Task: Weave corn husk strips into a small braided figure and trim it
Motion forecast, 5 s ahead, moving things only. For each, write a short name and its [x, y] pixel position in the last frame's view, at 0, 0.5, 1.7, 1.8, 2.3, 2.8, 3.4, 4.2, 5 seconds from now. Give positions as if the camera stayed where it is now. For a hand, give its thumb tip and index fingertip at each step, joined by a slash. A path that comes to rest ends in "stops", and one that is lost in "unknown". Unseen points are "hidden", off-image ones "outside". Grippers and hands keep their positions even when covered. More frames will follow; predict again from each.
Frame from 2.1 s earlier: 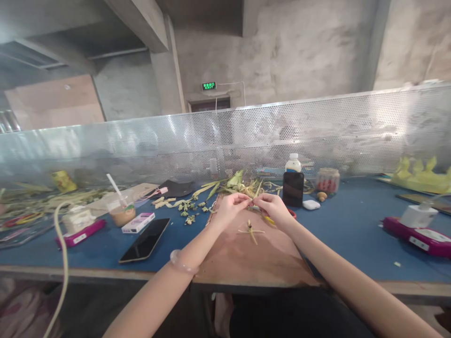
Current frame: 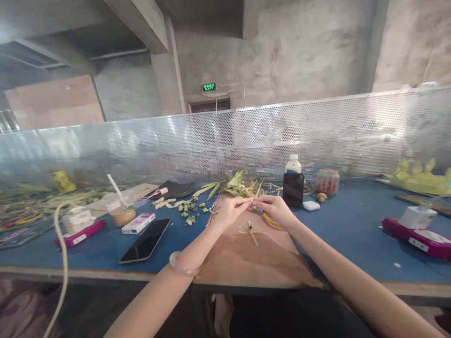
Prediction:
woven corn husk figure: [251, 232] [251, 232] [246, 203] [248, 203] stops

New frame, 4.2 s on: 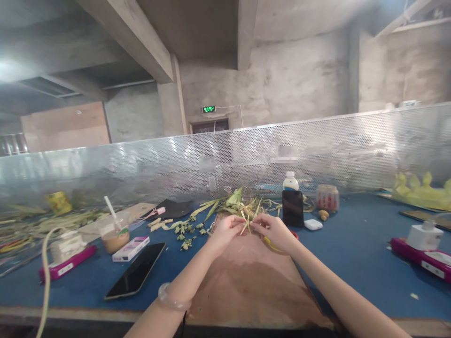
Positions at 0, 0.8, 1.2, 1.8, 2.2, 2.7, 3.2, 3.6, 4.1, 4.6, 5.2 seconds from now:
woven corn husk figure: [247, 223] [249, 224] [249, 225] [248, 225] [249, 226] [246, 225] [245, 225] [245, 229] [245, 229] [245, 228] [234, 221]
left hand: [246, 224]/[246, 222] [247, 225]/[247, 222] [248, 227]/[247, 223] [249, 229]/[248, 224] [250, 230]/[250, 227] [248, 229]/[248, 226] [246, 227]/[247, 224] [248, 231]/[249, 229] [248, 232]/[248, 228] [249, 231]/[249, 233] [239, 224]/[240, 224]
right hand: [253, 225]/[254, 230] [254, 225]/[252, 229] [254, 226]/[252, 231] [252, 227]/[252, 233] [252, 227]/[252, 232] [251, 227]/[254, 231] [251, 225]/[250, 229] [251, 231]/[252, 234] [252, 229]/[256, 227] [250, 230]/[255, 226] [239, 220]/[239, 212]

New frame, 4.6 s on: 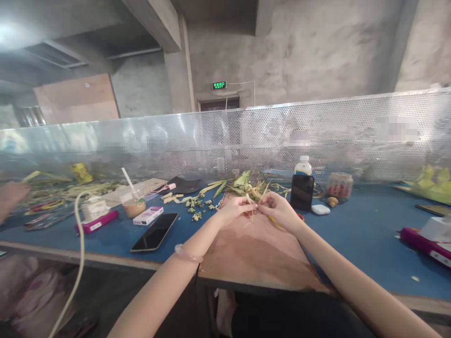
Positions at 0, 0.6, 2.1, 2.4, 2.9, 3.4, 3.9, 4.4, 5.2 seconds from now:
woven corn husk figure: [254, 205] [244, 198] [228, 197] [229, 196] [227, 194] [224, 192] [224, 194] [225, 190] [230, 193]
red and yellow scissors: [279, 221] [279, 221] [279, 221] [279, 221] [279, 217] [265, 214] [246, 218] [247, 216] [249, 216]
left hand: [258, 208]/[257, 210] [248, 201]/[249, 201] [227, 193]/[229, 192] [227, 192]/[229, 191] [225, 191]/[227, 189] [224, 192]/[226, 191] [223, 193]/[226, 193] [224, 192]/[226, 192] [230, 194]/[232, 192]
right hand: [258, 207]/[263, 204] [249, 197]/[249, 190] [236, 201]/[235, 202] [241, 197]/[241, 197] [279, 221]/[288, 219] [255, 203]/[260, 220] [240, 205]/[238, 227] [241, 204]/[239, 225] [246, 204]/[242, 223]

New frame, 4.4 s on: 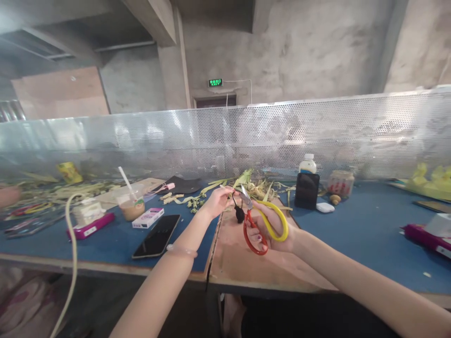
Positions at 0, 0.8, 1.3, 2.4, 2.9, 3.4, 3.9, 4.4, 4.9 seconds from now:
red and yellow scissors: [258, 216] [261, 216] [262, 214] [264, 214] [265, 211] [267, 215] [277, 208] [289, 222] [289, 222]
left hand: [232, 191]/[234, 191] [239, 193]/[240, 192] [242, 194]/[243, 195] [243, 196]/[244, 197] [243, 196]/[244, 197] [237, 192]/[238, 192] [235, 191]/[236, 191] [239, 192]/[240, 192] [241, 192]/[241, 193]
right hand: [253, 203]/[252, 226] [258, 204]/[255, 224] [257, 205]/[257, 224] [256, 204]/[259, 223] [257, 203]/[258, 221] [257, 204]/[261, 223] [270, 211]/[280, 216] [254, 198]/[260, 205] [256, 185]/[254, 190]

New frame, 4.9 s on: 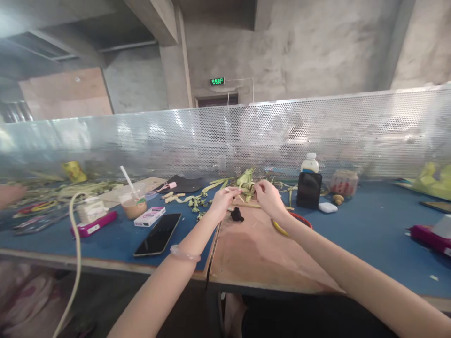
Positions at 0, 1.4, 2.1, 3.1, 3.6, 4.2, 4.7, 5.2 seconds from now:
woven corn husk figure: [240, 192] [245, 193] [248, 196] [251, 202] [250, 200] [249, 201] [249, 203] [249, 198]
left hand: [242, 192]/[241, 193] [246, 192]/[247, 192] [248, 196]/[247, 197] [252, 204]/[252, 203] [251, 202]/[251, 201] [251, 204]/[251, 201] [250, 206]/[251, 195] [250, 201]/[249, 184]
right hand: [257, 184]/[255, 190] [251, 195]/[249, 198] [252, 196]/[251, 201] [256, 201]/[256, 204] [258, 200]/[254, 203] [257, 200]/[253, 203] [256, 203]/[252, 208] [257, 200]/[254, 204]

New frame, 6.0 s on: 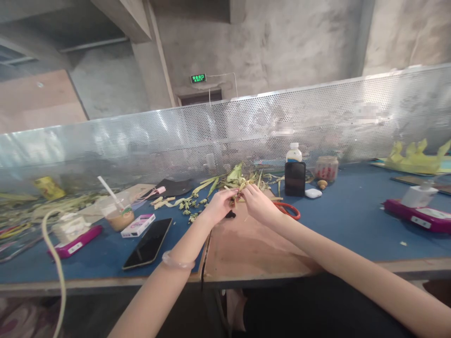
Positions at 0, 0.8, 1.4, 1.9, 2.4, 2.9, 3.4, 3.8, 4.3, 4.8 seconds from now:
woven corn husk figure: [238, 193] [237, 193] [237, 195] [237, 197] [238, 197] [236, 198] [235, 201] [237, 204] [239, 203] [240, 201]
left hand: [237, 192]/[240, 191] [239, 193]/[239, 193] [239, 194]/[238, 197] [240, 195]/[241, 198] [240, 198]/[241, 199] [236, 195]/[238, 195] [238, 198]/[239, 197] [240, 204]/[241, 203] [242, 203]/[242, 203] [243, 204]/[241, 199]
right hand: [247, 200]/[240, 201] [245, 200]/[240, 198] [245, 201]/[240, 202] [247, 195]/[238, 188] [247, 195]/[239, 185] [245, 199]/[238, 194] [241, 205]/[237, 206] [244, 202]/[236, 204] [245, 202]/[240, 205] [246, 201]/[244, 203]

